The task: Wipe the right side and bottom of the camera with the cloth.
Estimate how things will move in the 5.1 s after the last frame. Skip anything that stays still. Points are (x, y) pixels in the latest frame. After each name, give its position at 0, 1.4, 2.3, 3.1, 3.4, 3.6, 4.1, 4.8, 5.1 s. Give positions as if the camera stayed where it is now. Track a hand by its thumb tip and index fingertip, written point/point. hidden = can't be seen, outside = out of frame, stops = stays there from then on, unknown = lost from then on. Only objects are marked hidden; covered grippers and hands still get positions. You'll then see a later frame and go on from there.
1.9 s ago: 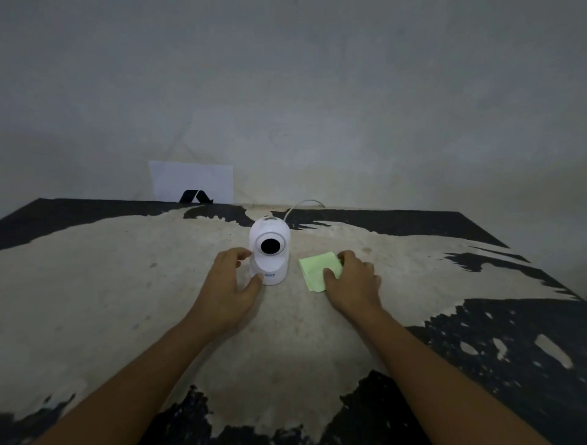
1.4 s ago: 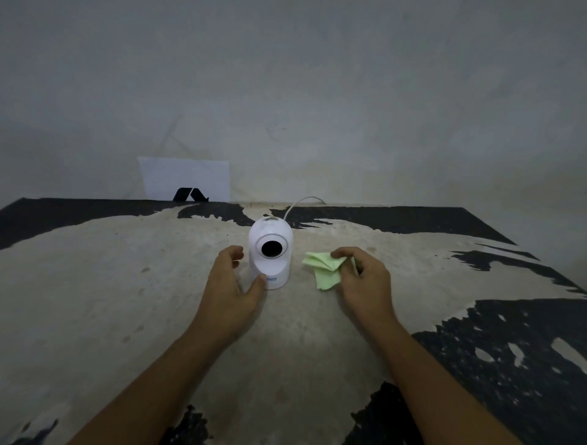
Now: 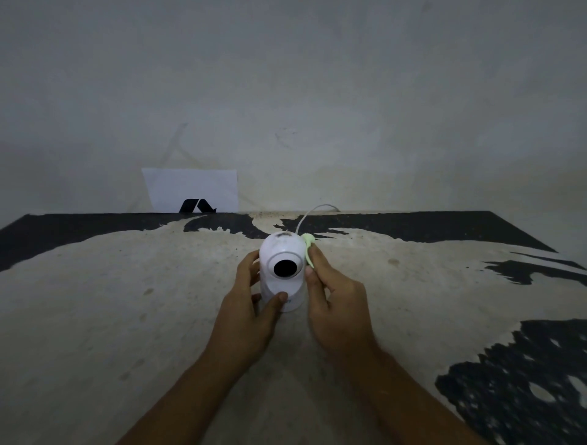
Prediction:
light green cloth: (308, 248) (313, 257) (305, 280) (303, 295) (308, 292) (307, 293) (301, 296) (308, 252) (294, 253)
right hand: (306, 270)/(319, 241) (310, 279)/(312, 254) (303, 287)/(304, 275) (311, 279)/(311, 277) (310, 287)/(310, 287) (308, 290)/(310, 286) (295, 297)/(300, 296) (308, 274)/(307, 248) (296, 279)/(296, 240)

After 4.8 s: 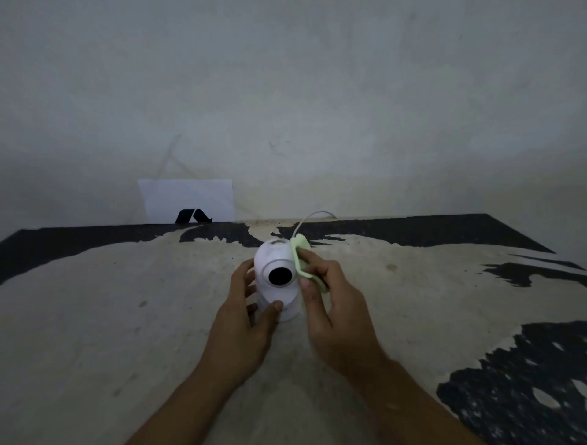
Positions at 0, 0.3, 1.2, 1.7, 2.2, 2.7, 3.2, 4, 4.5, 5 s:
light green cloth: (302, 260) (288, 261) (289, 244) (303, 252) (311, 270) (314, 271) (312, 292) (305, 267) (284, 257) (281, 264)
left hand: (287, 300)/(260, 256) (287, 297)/(258, 255) (288, 298)/(261, 258) (288, 296)/(257, 256) (288, 300)/(261, 256) (286, 303)/(260, 258) (286, 303)/(259, 256) (288, 301)/(260, 256) (285, 299)/(243, 256) (284, 301)/(246, 256)
right hand: (303, 282)/(301, 255) (290, 287)/(290, 247) (295, 256)/(286, 243) (304, 257)/(299, 251) (317, 264)/(314, 269) (317, 267)/(314, 271) (316, 277)/(316, 278) (304, 273)/(300, 266) (280, 294)/(281, 257) (281, 296)/(273, 266)

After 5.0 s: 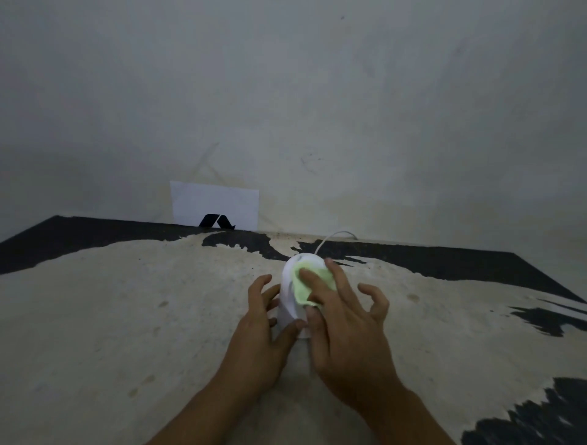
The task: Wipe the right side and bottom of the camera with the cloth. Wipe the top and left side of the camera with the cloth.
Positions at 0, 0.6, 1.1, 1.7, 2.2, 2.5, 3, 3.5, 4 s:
light green cloth: (309, 283) (335, 304) (339, 294) (339, 292) (284, 293) (289, 285) (307, 289) (296, 295) (303, 300)
left hand: (307, 320)/(273, 269) (310, 318)/(276, 273) (308, 318)/(280, 277) (300, 307)/(291, 287) (274, 295)/(279, 281) (288, 297)/(287, 278) (310, 321)/(311, 291) (299, 315)/(301, 292) (294, 329)/(308, 308)
right hand: (307, 316)/(301, 283) (340, 297)/(338, 300) (341, 297)/(337, 295) (343, 292)/(342, 281) (329, 308)/(318, 289) (302, 330)/(322, 277) (288, 327)/(321, 277) stops

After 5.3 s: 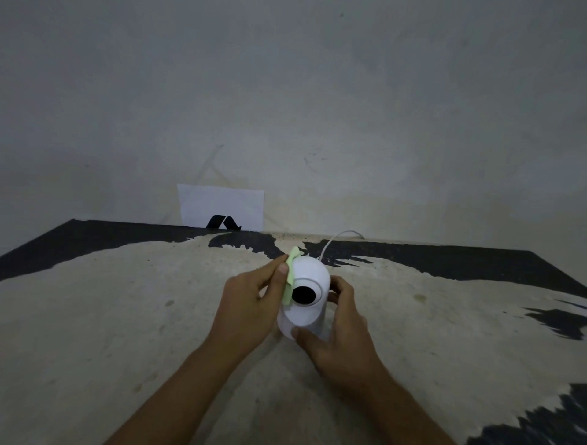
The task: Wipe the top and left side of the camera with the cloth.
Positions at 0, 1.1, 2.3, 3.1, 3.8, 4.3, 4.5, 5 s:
light green cloth: (290, 274) (306, 262) (288, 267) (289, 315) (289, 319) (290, 308) (288, 297) (288, 291)
left hand: (290, 270)/(292, 245) (298, 270)/(307, 247) (283, 263)/(294, 248) (285, 308)/(280, 285) (281, 321)/(283, 297) (291, 313)/(281, 280) (288, 302)/(277, 268) (286, 293)/(283, 259)
right hand: (285, 330)/(322, 277) (286, 328)/(322, 275) (287, 328)/(322, 276) (281, 329)/(320, 276) (305, 310)/(322, 277) stops

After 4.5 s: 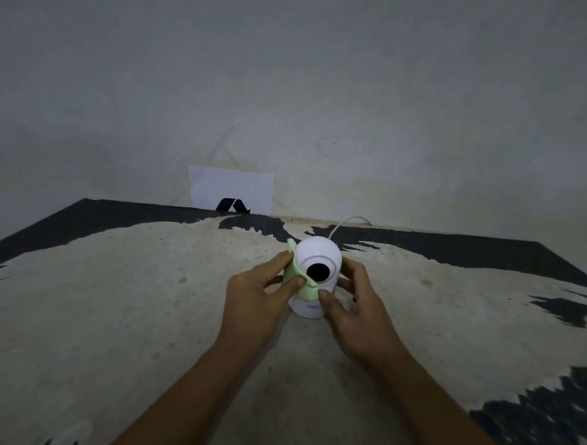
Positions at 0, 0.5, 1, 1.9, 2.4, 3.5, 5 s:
light green cloth: (300, 276) (300, 270) (314, 240) (319, 252) (317, 292) (336, 283) (328, 297)
left hand: (300, 281)/(290, 248) (299, 272)/(296, 239) (299, 244)/(316, 230) (311, 272)/(298, 231) (305, 286)/(304, 255) (304, 284)/(300, 254) (303, 285)/(298, 255)
right hand: (317, 291)/(333, 259) (316, 292)/(331, 261) (314, 291)/(332, 258) (338, 274)/(331, 252) (322, 293)/(327, 287) (343, 278)/(337, 260) (323, 302)/(329, 312)

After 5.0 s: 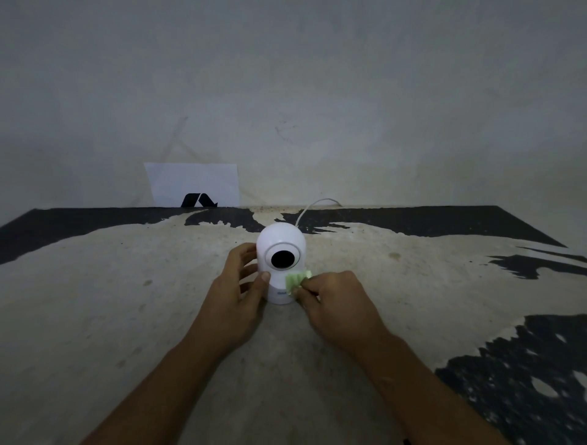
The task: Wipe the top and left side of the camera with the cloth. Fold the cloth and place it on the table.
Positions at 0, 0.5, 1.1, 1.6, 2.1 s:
light green cloth: (296, 281) (310, 276) (332, 271) (378, 301) (370, 286)
left hand: (270, 272)/(262, 243) (269, 273)/(263, 243) (287, 283)/(283, 265) (369, 285)/(354, 268) (358, 283)/(356, 276)
right hand: (291, 287)/(299, 295) (310, 273)/(312, 274) (342, 244)/(335, 254) (376, 262)/(370, 266) (378, 277)/(390, 273)

